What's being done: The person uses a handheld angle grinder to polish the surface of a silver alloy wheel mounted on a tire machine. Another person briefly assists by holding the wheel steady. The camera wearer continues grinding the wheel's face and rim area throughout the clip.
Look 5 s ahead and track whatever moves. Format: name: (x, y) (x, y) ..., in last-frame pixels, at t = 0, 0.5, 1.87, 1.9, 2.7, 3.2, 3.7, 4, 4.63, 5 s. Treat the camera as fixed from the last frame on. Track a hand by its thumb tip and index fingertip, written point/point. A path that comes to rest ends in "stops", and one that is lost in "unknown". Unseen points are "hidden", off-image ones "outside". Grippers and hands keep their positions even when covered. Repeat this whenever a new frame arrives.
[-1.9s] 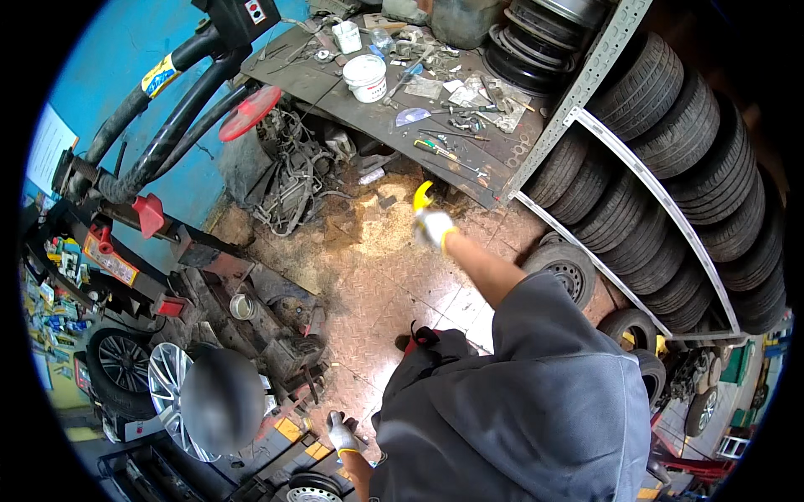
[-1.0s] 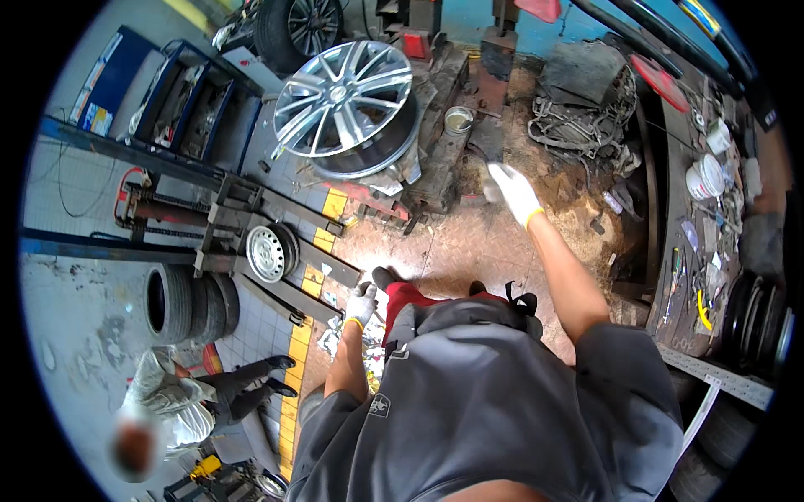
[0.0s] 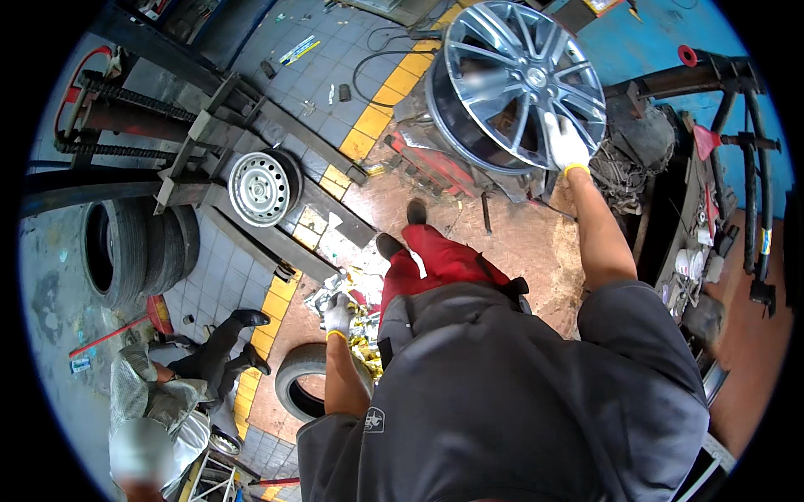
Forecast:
angle grinder: hidden (432, 34) (432, 34) (432, 34) (432, 34) (426, 45) (427, 45) (421, 36) outside outside
silver alloy wheel: (531, 80) (526, 94) (529, 177) (528, 175) (518, 91) (515, 119) (506, 109) (492, 88) (530, 82) (530, 82)
left hand: (340, 295)/(342, 294) (309, 260)/(310, 261) (275, 72)/(275, 78) (275, 74)/(274, 79) (392, 52)/(387, 53) (414, 51)/(415, 41) (419, 54)/(416, 53) (407, 49)/(412, 47) (387, 4)/(396, 11) outside
right hand: (548, 116)/(558, 117) (542, 126)/(547, 137) (551, 202)/(558, 208) (551, 199)/(558, 205) (492, 88)/(517, 101) (515, 64)/(524, 94) (518, 67)/(526, 95) (503, 73)/(511, 102) outside/(381, 5) outside

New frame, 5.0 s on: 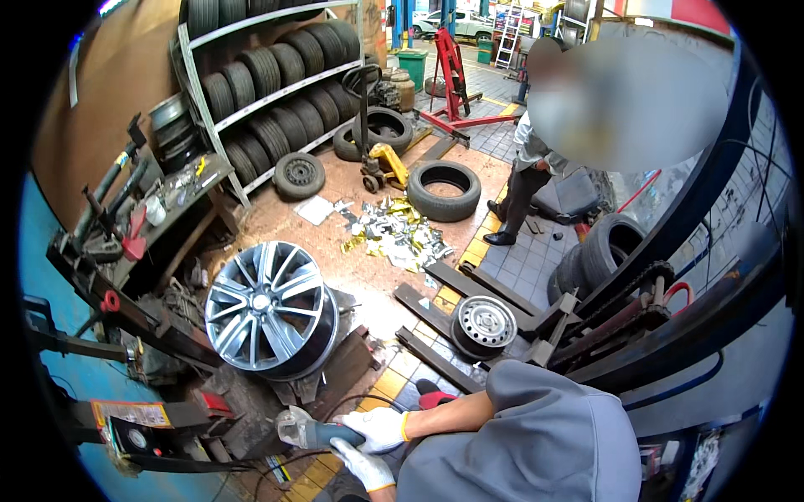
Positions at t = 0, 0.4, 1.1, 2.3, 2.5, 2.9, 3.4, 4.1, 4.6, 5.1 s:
angle grinder: (317, 433) (316, 430) (343, 406) (330, 380) (341, 371) (359, 326) (346, 363) (355, 299) (357, 307) (341, 283)
left hand: (331, 440)/(338, 427) (310, 428)/(321, 411) (340, 417)/(352, 403) (352, 382)/(357, 377) (363, 372)/(366, 367) (377, 330)/(381, 326) (356, 367)/(364, 360) (375, 302)/(380, 298) (371, 310)/(379, 307) (352, 288)/(357, 285)
right hand: (359, 446)/(339, 424) (348, 448)/(330, 426) (387, 419)/(362, 398) (356, 397)/(362, 383) (369, 387)/(374, 373) (381, 344)/(385, 330) (370, 374)/(368, 364) (373, 319)/(377, 305) (381, 328)/(382, 317) (361, 298)/(360, 291)

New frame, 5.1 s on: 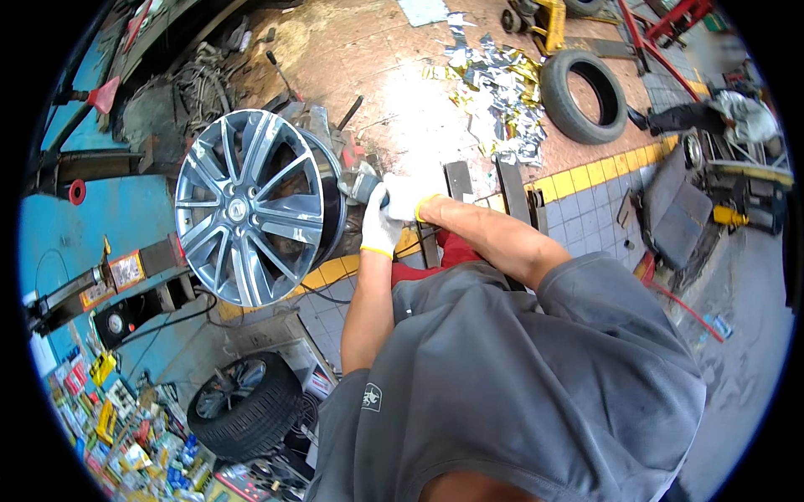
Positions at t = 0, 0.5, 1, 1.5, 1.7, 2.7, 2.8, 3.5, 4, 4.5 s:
angle grinder: (367, 188) (366, 205) (356, 153) (343, 135) (363, 147) (310, 117) (318, 119) (391, 179) (469, 225) (483, 254)
left hand: (382, 187)/(394, 180) (375, 197)/(386, 188) (366, 141)/(375, 132) (350, 125)/(357, 113) (370, 137)/(373, 127) (313, 104)/(313, 101) (321, 105)/(320, 102) (394, 160)/(389, 163) (466, 213)/(460, 227) (482, 237)/(475, 257)
right hand: (385, 210)/(392, 192) (391, 214)/(389, 197) (382, 161)/(379, 143) (370, 132)/(362, 120) (390, 140)/(379, 129) (330, 108)/(323, 101) (340, 108)/(331, 101) (416, 158)/(393, 156) (294, 161)/(266, 162) (275, 159)/(236, 159)

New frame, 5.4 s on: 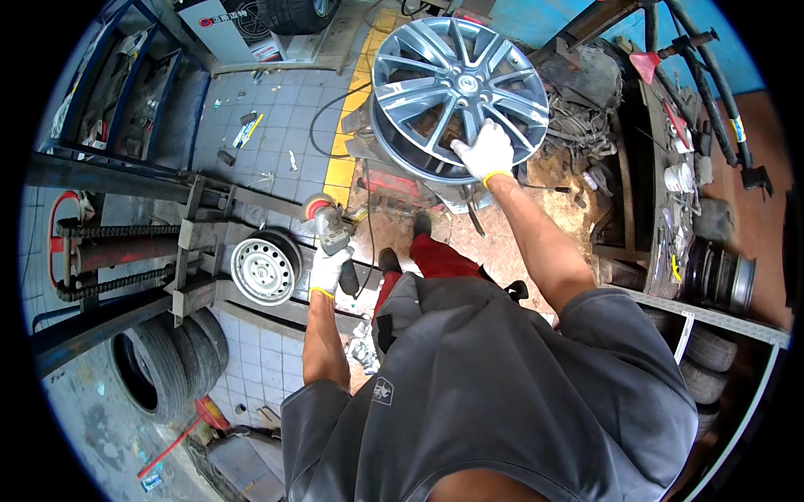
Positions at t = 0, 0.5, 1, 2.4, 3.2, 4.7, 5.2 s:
angle grinder: (334, 241) (359, 219) (378, 213) (462, 216) (458, 210) (362, 241) (320, 251)
left hand: (349, 250)/(341, 236) (372, 233)/(367, 222) (387, 224)/(385, 218) (472, 225)/(465, 225) (469, 217)/(462, 217) (373, 244)/(369, 241) (336, 259)/(326, 246)
right hand: (456, 144)/(489, 122) (443, 150)/(465, 123) (365, 259)/(381, 239) (444, 250)/(456, 246) (460, 249)/(468, 243) (384, 278)/(388, 253) (494, 119)/(509, 105)

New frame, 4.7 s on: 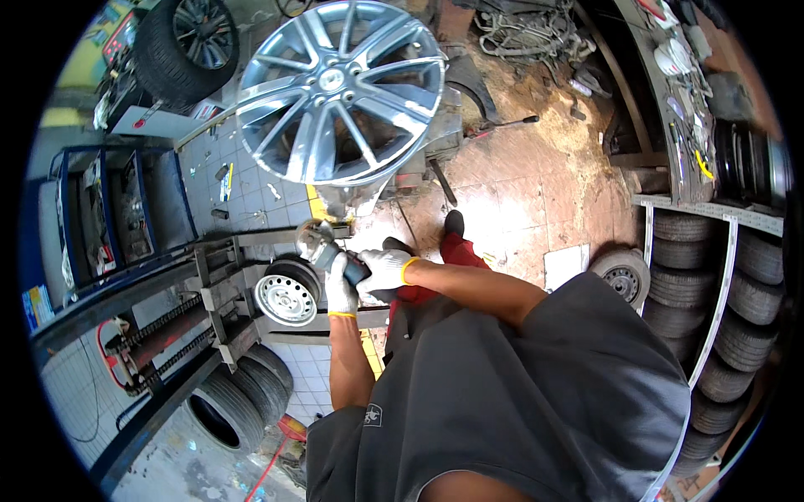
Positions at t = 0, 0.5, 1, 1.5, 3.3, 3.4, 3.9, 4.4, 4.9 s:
angle grinder: (333, 257) (305, 277) (303, 274) (319, 253) (339, 216) (338, 213) (374, 212) (430, 175) (435, 156)
left hand: (342, 257)/(342, 252) (320, 279)/(310, 270) (319, 277)/(307, 266) (337, 261)/(328, 250) (352, 224)/(354, 218) (350, 220)/(352, 215) (388, 219)/(386, 214) (444, 179)/(441, 177) (448, 164)/(447, 163)
right hand: (363, 285)/(365, 257) (379, 96)/(396, 66) (389, 127)/(390, 95) (375, 137)/(378, 104) (338, 257)/(360, 219) (335, 251)/(354, 219) (376, 251)/(394, 221) (430, 210)/(446, 184) (439, 197)/(455, 178)

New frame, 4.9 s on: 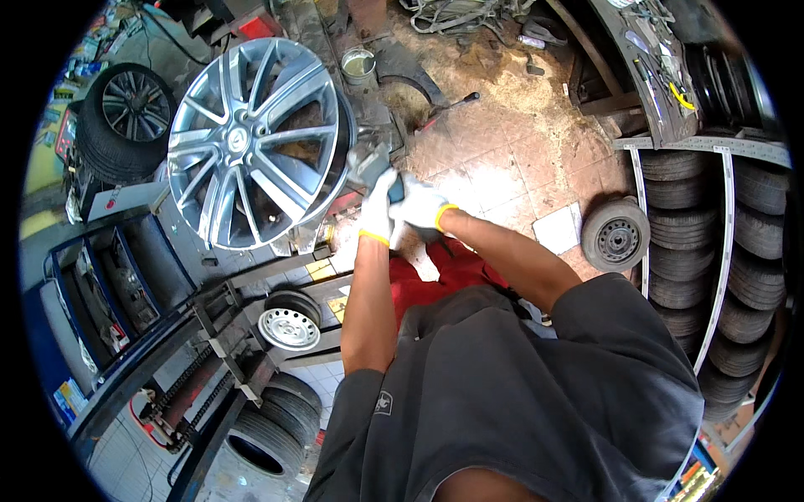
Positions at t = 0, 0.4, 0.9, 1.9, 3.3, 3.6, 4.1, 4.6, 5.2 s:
angle grinder: (376, 168) (376, 156) (370, 196) (294, 306) (302, 270) (307, 263) (316, 254) (301, 244) (347, 227)
left hand: (390, 173)/(392, 170) (391, 157)/(393, 154) (384, 200)/(386, 196) (309, 307)/(301, 299) (316, 272)/(313, 264) (322, 267)/(318, 257) (328, 258)/(328, 248) (316, 250)/(319, 242) (363, 229)/(361, 222)
right hand: (389, 211)/(404, 183) (389, 196)/(403, 171) (386, 235)/(397, 205) (395, 244)/(403, 221) (333, 300)/(330, 260) (326, 299)/(332, 258) (326, 288)/(334, 240) (314, 281)/(320, 238) (359, 260)/(369, 227)

